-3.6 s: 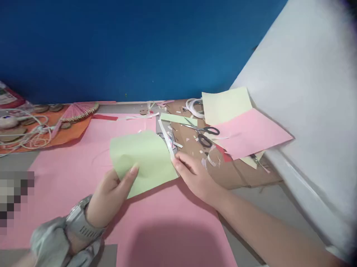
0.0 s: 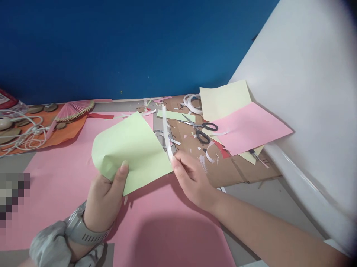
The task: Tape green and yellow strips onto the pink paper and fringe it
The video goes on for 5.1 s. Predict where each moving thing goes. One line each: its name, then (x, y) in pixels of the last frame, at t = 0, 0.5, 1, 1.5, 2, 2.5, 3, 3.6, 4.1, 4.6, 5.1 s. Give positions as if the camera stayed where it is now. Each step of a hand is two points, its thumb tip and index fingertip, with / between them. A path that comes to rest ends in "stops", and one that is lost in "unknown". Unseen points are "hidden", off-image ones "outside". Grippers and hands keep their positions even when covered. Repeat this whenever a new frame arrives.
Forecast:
light green paper sheet: hidden (129, 150) (126, 146) (124, 143) stops
narrow green paper strip with tape: (166, 133) (186, 133) (172, 138) (170, 139) (125, 160) (121, 160) (130, 159) (131, 161) (153, 145) (138, 167) (131, 157)
right hand: (173, 160)/(185, 173) (188, 151)/(192, 165) (177, 156)/(183, 170) (175, 158)/(184, 171) (159, 183)/(168, 185) (160, 179)/(171, 186) (170, 163)/(174, 176) (170, 164)/(169, 169) (180, 158)/(179, 160) (169, 178)/(160, 177) (167, 185)/(148, 173)

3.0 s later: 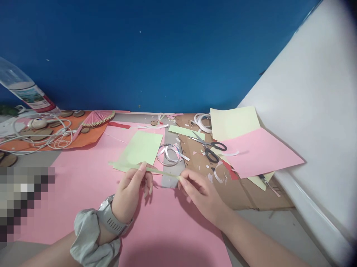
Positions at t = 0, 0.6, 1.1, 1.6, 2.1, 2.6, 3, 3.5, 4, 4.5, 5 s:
narrow green paper strip with tape: (145, 169) (146, 171) (167, 158) (151, 178) (146, 167) (156, 162) (159, 163) (160, 163) (198, 165) (212, 191) (209, 198)
left hand: (146, 162)/(150, 192) (153, 166)/(154, 186) (165, 182)/(165, 198) (176, 202)/(173, 203) (167, 188)/(168, 194) (164, 187)/(167, 195) (165, 185)/(170, 190) (166, 188)/(170, 194) (170, 189)/(174, 200) (169, 194)/(172, 204) (169, 195)/(171, 204)
right hand: (181, 178)/(184, 191) (181, 178)/(179, 183) (191, 174)/(190, 176) (180, 192)/(172, 190) (178, 199)/(162, 185) (178, 193)/(162, 178) (179, 193)/(163, 176) (180, 185)/(172, 176) (177, 183)/(181, 187) (177, 189)/(185, 202) (176, 187)/(184, 201)

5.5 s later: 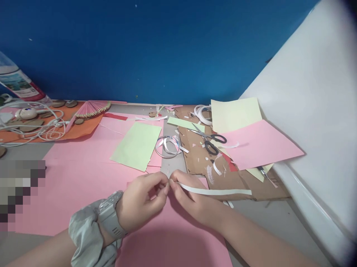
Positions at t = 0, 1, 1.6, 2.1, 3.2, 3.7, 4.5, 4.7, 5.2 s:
narrow green paper strip with tape: (211, 192) (199, 180) (200, 181) (200, 186) (201, 185) (200, 184) (176, 163) (180, 158) (177, 156)
left hand: (163, 189)/(166, 194) (162, 184)/(163, 190) (150, 160)/(153, 173) (163, 175)/(161, 193) (166, 182)/(165, 197) (167, 181)/(166, 196) (157, 174)/(162, 179) (161, 179)/(165, 186) (162, 180)/(166, 185)
right hand: (172, 182)/(180, 194) (172, 175)/(175, 189) (172, 175)/(177, 191) (166, 182)/(174, 194) (174, 177)/(181, 195) (173, 176)/(182, 194) (178, 184)/(172, 179) (177, 181)/(170, 175) (176, 181)/(167, 177)

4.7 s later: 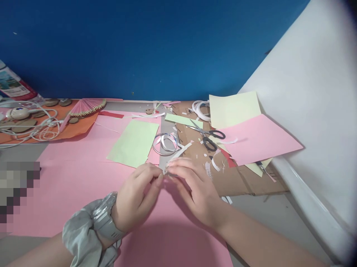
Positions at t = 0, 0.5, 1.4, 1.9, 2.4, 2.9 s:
narrow green paper strip with tape: (177, 155) (174, 153) (169, 160) (160, 156) (145, 149) (141, 149)
white tape backing strip: hidden hidden (178, 156) (181, 148) (189, 140) (195, 139)
left hand: (158, 177)/(162, 184) (159, 178)/(164, 183) (155, 167)/(161, 177) (142, 166)/(150, 174) (120, 156)/(125, 163) (121, 161)/(126, 170)
right hand: (175, 179)/(167, 172) (173, 178)/(164, 175) (187, 156)/(181, 159) (193, 145)/(189, 153) (206, 140)/(206, 144) (213, 137)/(210, 141)

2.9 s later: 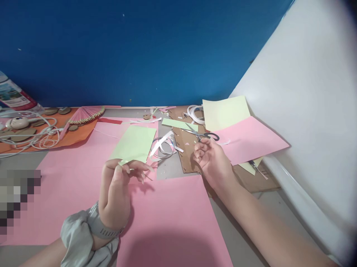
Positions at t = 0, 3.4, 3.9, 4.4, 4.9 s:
narrow green paper strip with tape: (141, 154) hidden hidden (134, 191) (160, 198)
right hand: (207, 139)/(204, 144) (173, 188)/(173, 157) (171, 178)/(172, 182) (179, 176)/(181, 182) (209, 190)/(201, 193)

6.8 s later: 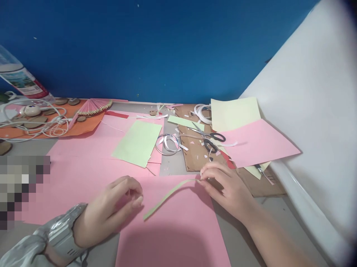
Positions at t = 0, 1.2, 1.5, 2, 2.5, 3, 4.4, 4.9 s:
narrow green paper strip with tape: (168, 194) (166, 186) (166, 189) (159, 181) (159, 181) (159, 180) (154, 183) (152, 184)
left hand: (139, 198)/(139, 200) (136, 189)/(126, 204) (135, 190)/(123, 204) (128, 181)/(117, 195) (132, 179)/(125, 192) (131, 180)/(126, 192) (133, 189)/(121, 197) (124, 188)/(116, 199)
right hand: (203, 180)/(205, 183) (199, 181)/(204, 188) (199, 182)/(204, 191) (191, 178)/(199, 189) (187, 177)/(195, 188) (186, 178)/(196, 186) (182, 181)/(191, 188) (180, 181)/(188, 188)

